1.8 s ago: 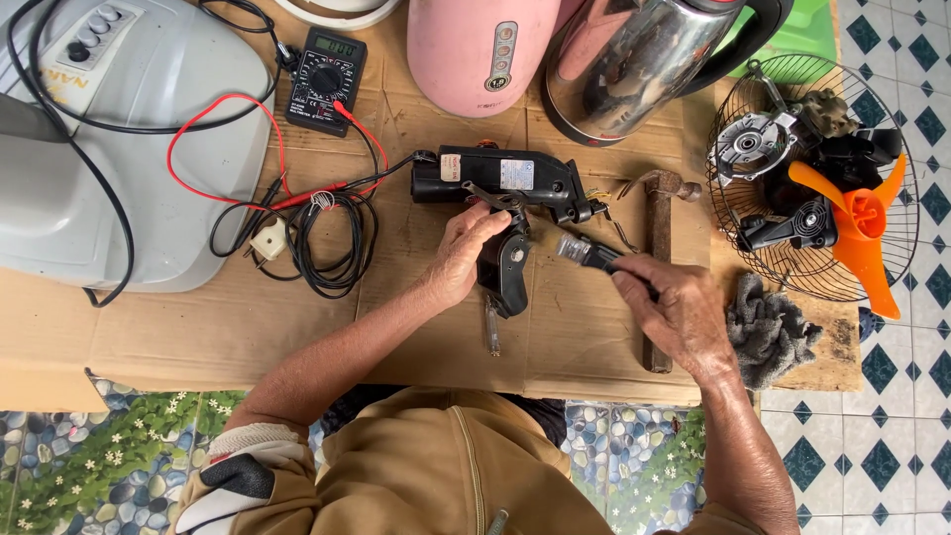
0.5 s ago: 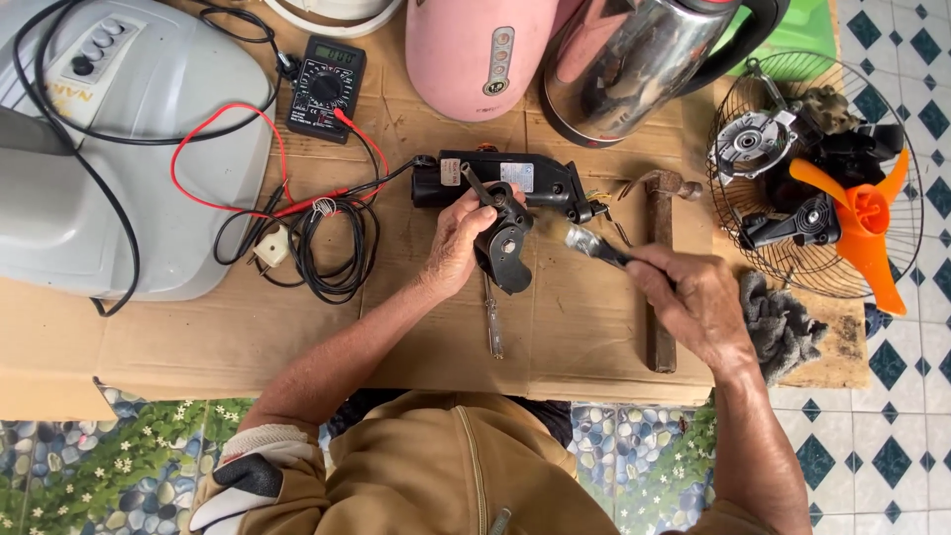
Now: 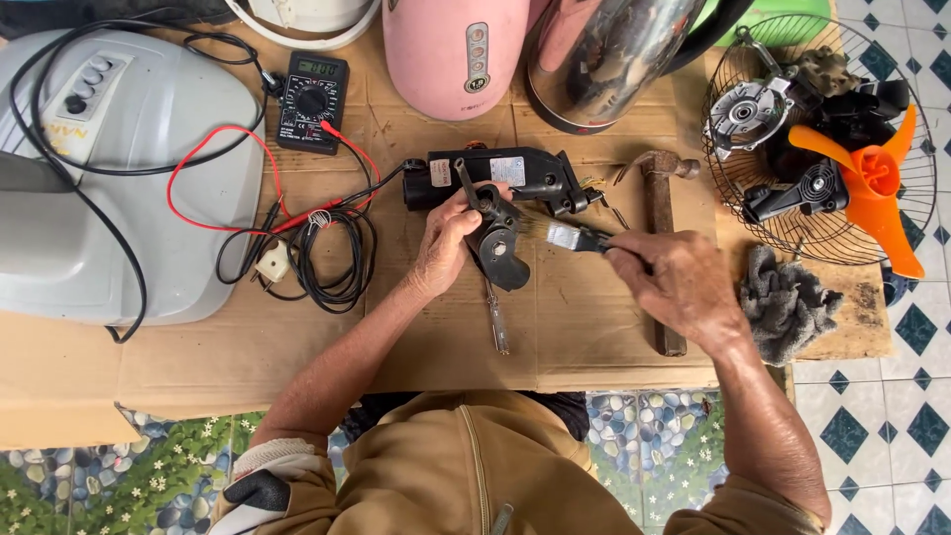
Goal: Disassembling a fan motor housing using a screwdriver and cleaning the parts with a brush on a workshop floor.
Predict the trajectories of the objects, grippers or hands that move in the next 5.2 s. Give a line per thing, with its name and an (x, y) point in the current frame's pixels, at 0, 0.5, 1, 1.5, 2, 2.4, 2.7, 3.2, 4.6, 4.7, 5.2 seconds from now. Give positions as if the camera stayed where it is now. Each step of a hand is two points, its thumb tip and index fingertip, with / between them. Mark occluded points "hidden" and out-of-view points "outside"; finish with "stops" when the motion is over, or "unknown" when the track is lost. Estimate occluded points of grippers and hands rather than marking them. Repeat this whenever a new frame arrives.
black plastic fan neck joint with metal link: (496, 238) (489, 242) (490, 250) (492, 251) (491, 250) (487, 250) (488, 254) (487, 251) (460, 250) stops
black-handled paintbrush: (582, 239) (589, 246) (550, 231) (541, 215) (587, 247) (562, 266) (563, 231) (561, 256) (549, 257) (543, 262) (534, 259)
left hand: (479, 216)/(505, 184) (474, 231)/(501, 190) (486, 252)/(498, 172) (486, 256)/(496, 168) (485, 253)/(497, 167) (477, 245)/(499, 177) (478, 256)/(500, 173) (478, 249)/(491, 163) (443, 218)/(490, 181) stops
right hand: (622, 256)/(609, 249) (625, 266)/(614, 261) (601, 240)/(586, 234) (582, 219)/(568, 228) (630, 247)/(618, 250) (605, 277)/(592, 267) (609, 251)/(597, 236) (602, 257)/(585, 244) (585, 264)/(596, 266) (579, 268)/(597, 272) (569, 259)/(577, 256)

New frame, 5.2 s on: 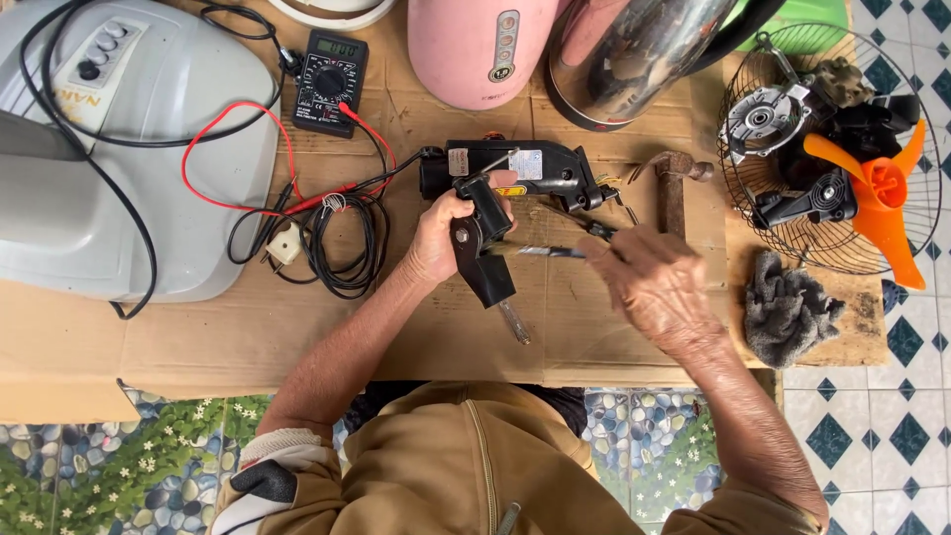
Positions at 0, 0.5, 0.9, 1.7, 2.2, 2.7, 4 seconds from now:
black plastic fan neck joint with metal link: (480, 241) (476, 227) (482, 225) (521, 224) (564, 235) (583, 245) (561, 245)
black-handled paintbrush: (556, 253) (592, 278) (580, 295) (631, 239) (638, 225) (699, 262) (614, 275)
left hand: (471, 209)/(512, 176) (464, 197)/(491, 157) (474, 192)/(490, 155) (546, 242)/(537, 191) (580, 257)/(580, 195) (591, 266)/(598, 191) (576, 261)/(574, 179)
right hand: (592, 254)/(599, 252) (629, 288)/(621, 285) (610, 307)/(602, 298) (668, 270)/(660, 257) (690, 242)/(685, 227) (750, 293)/(742, 277) (563, 230)/(570, 212)

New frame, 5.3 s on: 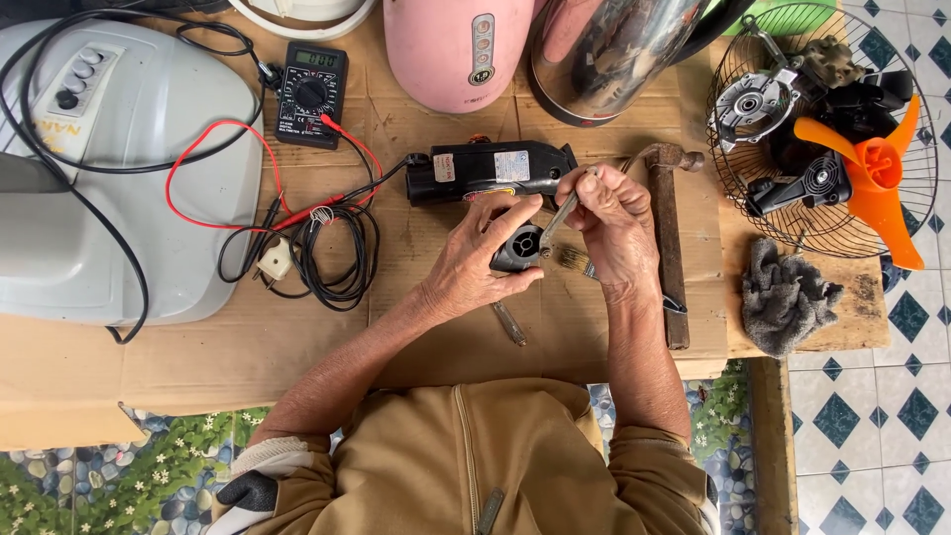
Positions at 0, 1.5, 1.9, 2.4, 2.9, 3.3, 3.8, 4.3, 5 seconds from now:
clear-handled screwdriver: (505, 320) (646, 274) (631, 268) (627, 259) (618, 267) (622, 256) (617, 242) (625, 241) (596, 247)
left hand: (542, 269)/(541, 197) (529, 272)/(520, 192) (529, 272)/(524, 196) (528, 269)/(529, 194) (528, 262)/(538, 206) (521, 266)/(539, 206) (517, 269)/(538, 207) (518, 274)/(541, 211) (521, 278)/(542, 209)
right hand: (582, 178)/(575, 187) (698, 292)/(698, 273) (682, 284)/(682, 270) (673, 275)/(680, 259) (635, 286)/(645, 259) (631, 261)/(648, 262) (624, 251)/(639, 248) (622, 251)/(639, 244) (604, 258)/(622, 244)

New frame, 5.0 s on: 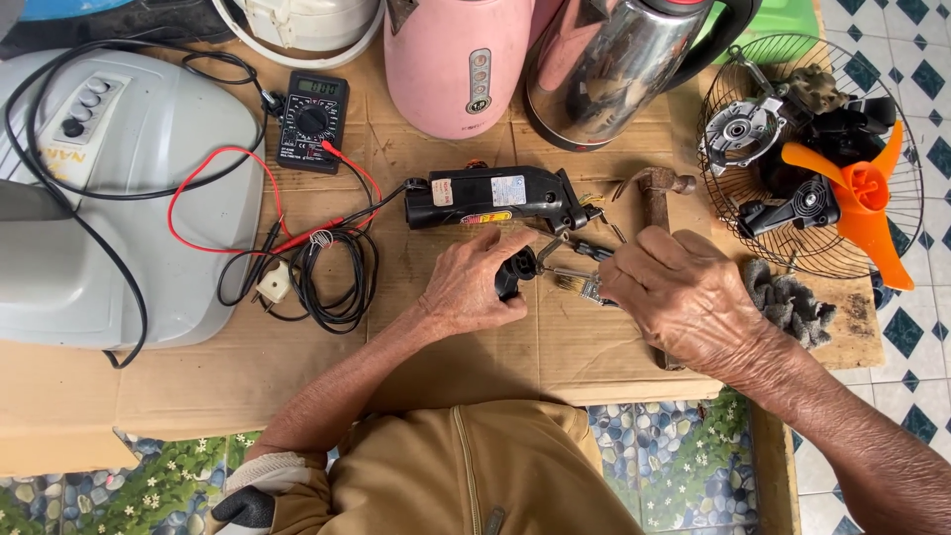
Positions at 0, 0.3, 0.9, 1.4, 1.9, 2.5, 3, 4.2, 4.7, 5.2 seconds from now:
black plastic fan neck joint with metal link: (516, 270) (516, 272) (512, 271) (511, 268) (517, 266) (507, 257) (504, 256) stops
clear-handled screwdriver: (587, 275) (608, 270) (590, 272) (592, 263) (609, 259) (615, 259) (600, 257) (573, 263) (586, 256) (566, 269)
left hand: (515, 301)/(536, 234) (516, 303)/(537, 234) (513, 301)/(535, 233) (513, 298)/(530, 230) (517, 300)/(528, 229) (503, 284)/(513, 229) (506, 286)/(513, 227) (497, 282)/(507, 229) stops
right hand: (596, 284)/(613, 270) (614, 279)/(622, 273) (603, 272)/(618, 267) (609, 265)/(610, 258) (606, 273)/(622, 265) (626, 266)/(630, 253) (610, 256)/(613, 259) (598, 264)/(596, 264) (584, 270)/(596, 266) (604, 268)/(594, 265)

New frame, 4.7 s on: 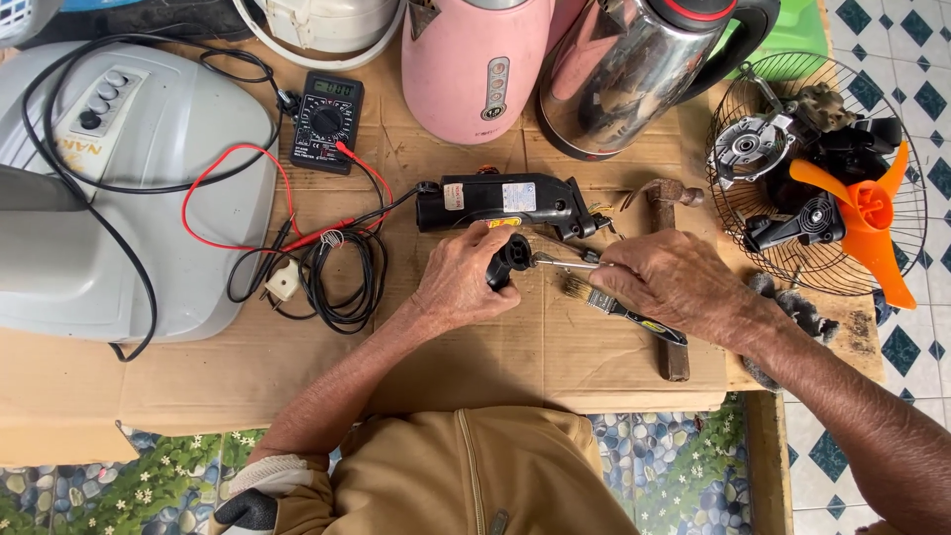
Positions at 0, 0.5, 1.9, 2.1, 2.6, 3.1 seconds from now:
clear-handled screwdriver: (596, 265) (576, 277) (595, 267) (597, 269) (607, 260) (597, 259)
right hand: (593, 279)/(605, 276) (613, 277)/(603, 274) (600, 265)/(610, 274) (601, 269)/(609, 273) (608, 256)/(613, 260) (604, 257)/(610, 265)

